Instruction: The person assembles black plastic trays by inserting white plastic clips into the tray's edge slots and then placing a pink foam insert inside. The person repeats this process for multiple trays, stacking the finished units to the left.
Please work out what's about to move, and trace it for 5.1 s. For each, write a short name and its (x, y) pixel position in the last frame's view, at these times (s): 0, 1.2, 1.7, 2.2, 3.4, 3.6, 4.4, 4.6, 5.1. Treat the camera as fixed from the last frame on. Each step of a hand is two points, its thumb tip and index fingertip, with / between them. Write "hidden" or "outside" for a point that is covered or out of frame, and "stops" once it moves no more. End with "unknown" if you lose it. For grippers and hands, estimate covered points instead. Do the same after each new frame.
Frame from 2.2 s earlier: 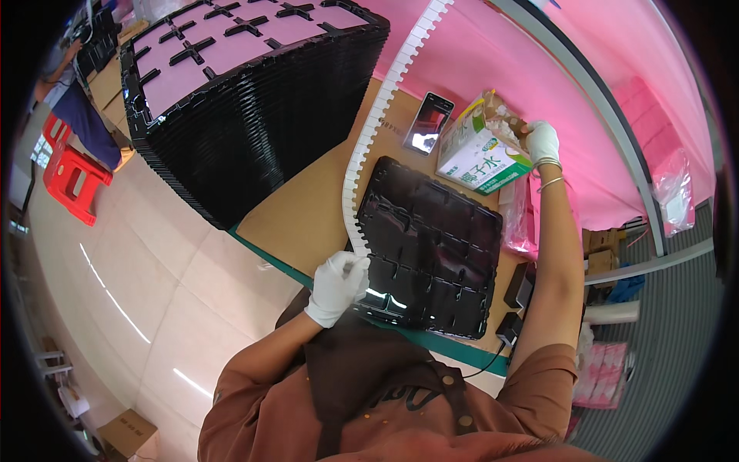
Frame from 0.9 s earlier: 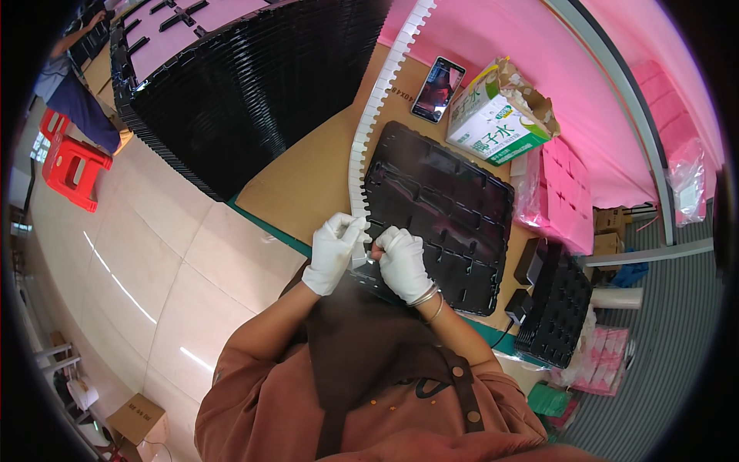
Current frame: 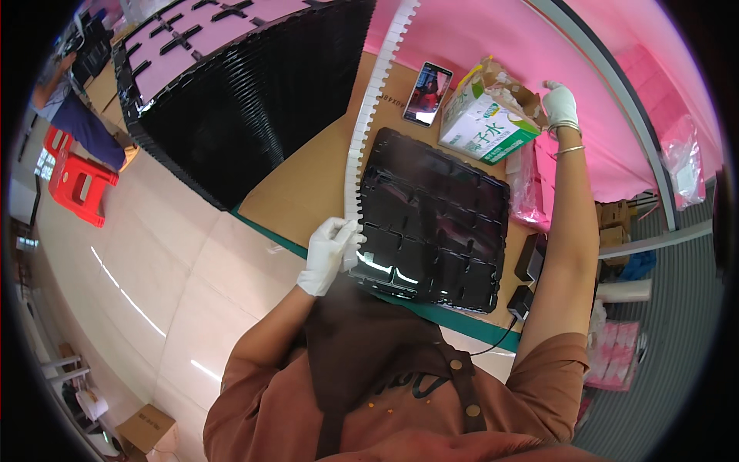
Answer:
long white strip of adhesive tabs: (363, 122) (379, 69) stops
pink foam insert sheet: hidden (571, 180) (539, 218) (444, 220) (436, 222) (437, 222) (432, 222) (445, 221) (432, 221)
left hand: (352, 224)/(354, 228) (443, 214)/(441, 213) (493, 240)/(469, 199) (398, 213)/(385, 203) (373, 236)/(358, 200) (371, 242)/(361, 203) (399, 199)/(393, 161) (402, 272)/(407, 226) (344, 236)/(334, 223)
right hand: (552, 90)/(547, 76) (578, 193)/(579, 191) (478, 264)/(476, 262) (497, 244)/(500, 242) (479, 259)/(491, 246) (483, 259)/(494, 247) (492, 192)/(488, 189) (483, 253)/(479, 247) (490, 266)/(494, 266)

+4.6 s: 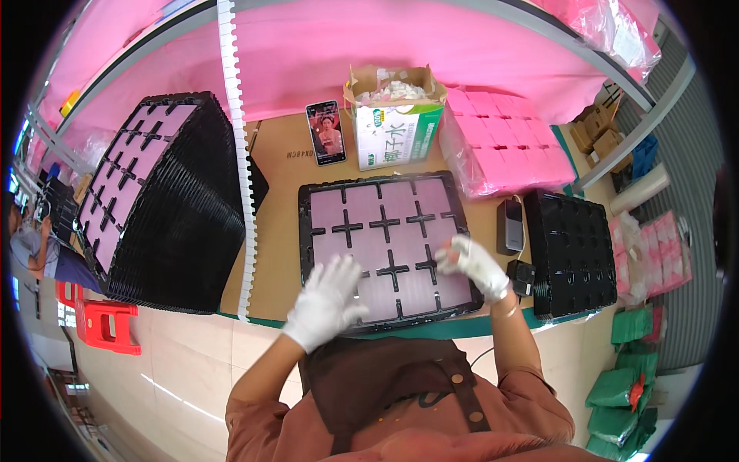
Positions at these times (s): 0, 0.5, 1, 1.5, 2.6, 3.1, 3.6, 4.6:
long white strip of adhesive tabs: (242, 156) (242, 156) (242, 156) (242, 156) (242, 156) (245, 147) (248, 167) (263, 156)
black plastic tray: (388, 247) (387, 248) (322, 220) (121, 197) (130, 175) (121, 177) stops
pink foam insert sheet: (388, 245) (387, 246) (322, 222) (119, 198) (128, 176) (121, 176) stops
left hand: (366, 309)/(354, 266) (311, 294)/(300, 286) (238, 334)/(212, 307) (88, 293)/(89, 287) (91, 275)/(89, 269) (264, 282)/(253, 269) (267, 255)/(270, 249) (311, 273)/(315, 277)
right hand: (447, 254)/(443, 249) (470, 259)/(477, 255) (509, 273)/(489, 248) (427, 290)/(423, 285) (405, 297)/(402, 291) (399, 294)/(395, 290) (303, 304)/(302, 297) (331, 211)/(336, 204)

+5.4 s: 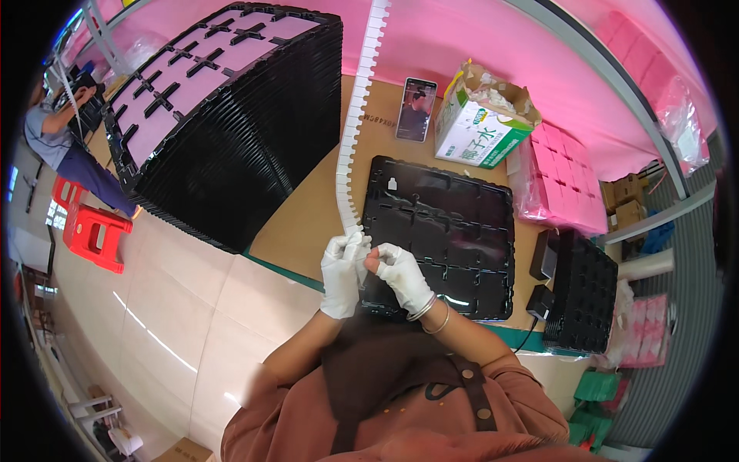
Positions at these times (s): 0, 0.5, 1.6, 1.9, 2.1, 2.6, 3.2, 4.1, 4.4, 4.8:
long white strip of adhesive tabs: (353, 118) (339, 131) (363, 117) (354, 114) (359, 114) (360, 112) (361, 113) (367, 107) stops
small white tab: hidden hidden hidden (424, 234) (497, 209) stops
left hand: (356, 237)/(358, 239) (346, 236)/(348, 237) (370, 241)/(371, 243) (364, 234)/(366, 236) (368, 238)/(369, 241) (366, 239)/(365, 243) (381, 242)/(383, 242) (363, 241)/(364, 244) stops
right hand: (364, 260)/(367, 261) (381, 267)/(386, 264) (376, 266)/(381, 263) (430, 235)/(436, 233) (502, 206)/(500, 204) (491, 209)/(501, 203) (390, 258)/(391, 256) (490, 287)/(497, 283) (496, 293)/(502, 286) (491, 294)/(498, 285)

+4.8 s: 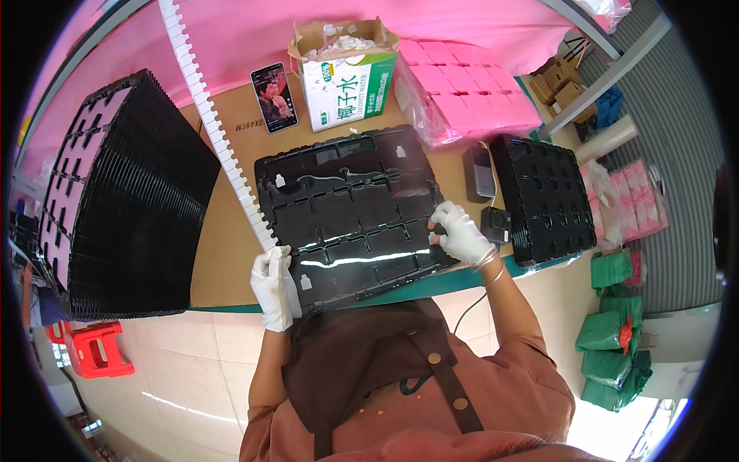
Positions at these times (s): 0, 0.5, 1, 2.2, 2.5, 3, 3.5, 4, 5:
left hand: (277, 250)/(281, 256) (276, 251)/(281, 256) (276, 251)/(281, 255) (284, 254)/(288, 255) (283, 254)/(287, 255) (285, 253)/(289, 255) (291, 252)/(293, 255) stops
right hand: (435, 240)/(437, 229) (437, 234)/(437, 229) (445, 240)/(442, 237) (411, 153)/(408, 147) (408, 149)/(406, 147) (417, 143)/(411, 143) (343, 75)/(334, 72) (298, 174)/(291, 172) (301, 140)/(298, 139)

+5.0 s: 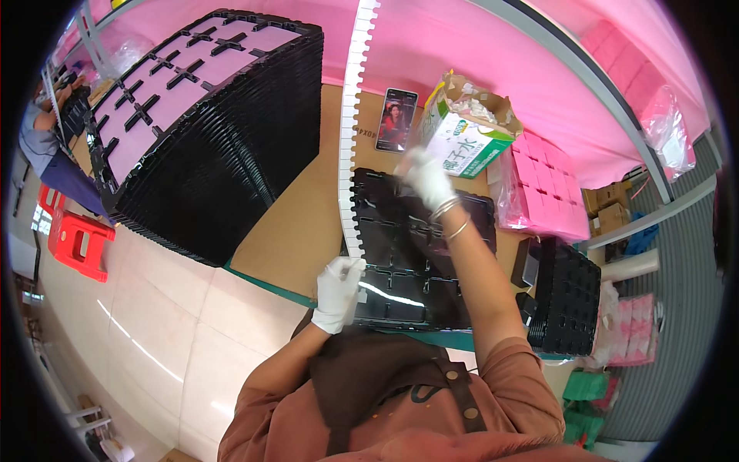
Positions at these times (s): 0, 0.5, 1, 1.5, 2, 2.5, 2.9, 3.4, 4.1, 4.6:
long white strip of adhesive tabs: (348, 129) (348, 151) (348, 154) (347, 157) stops
right hand: (406, 170)/(404, 167) (418, 253)/(405, 257) (373, 293)/(373, 290) (372, 303)/(373, 301) (373, 292)/(377, 290) (377, 291)/(375, 286) (378, 295)/(375, 290) (379, 293)/(376, 290) stops

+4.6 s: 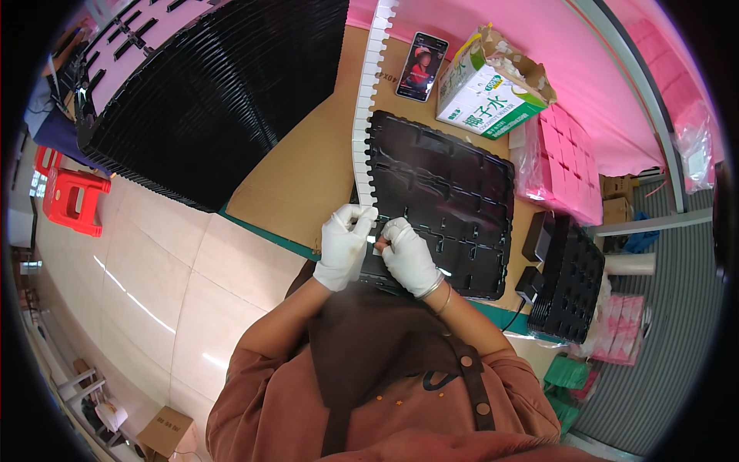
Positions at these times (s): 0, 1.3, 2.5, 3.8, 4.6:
right hand: (384, 244)/(386, 242) (388, 251)/(386, 247) (382, 246)/(386, 245) (384, 258)/(384, 253) (385, 265)/(385, 262)

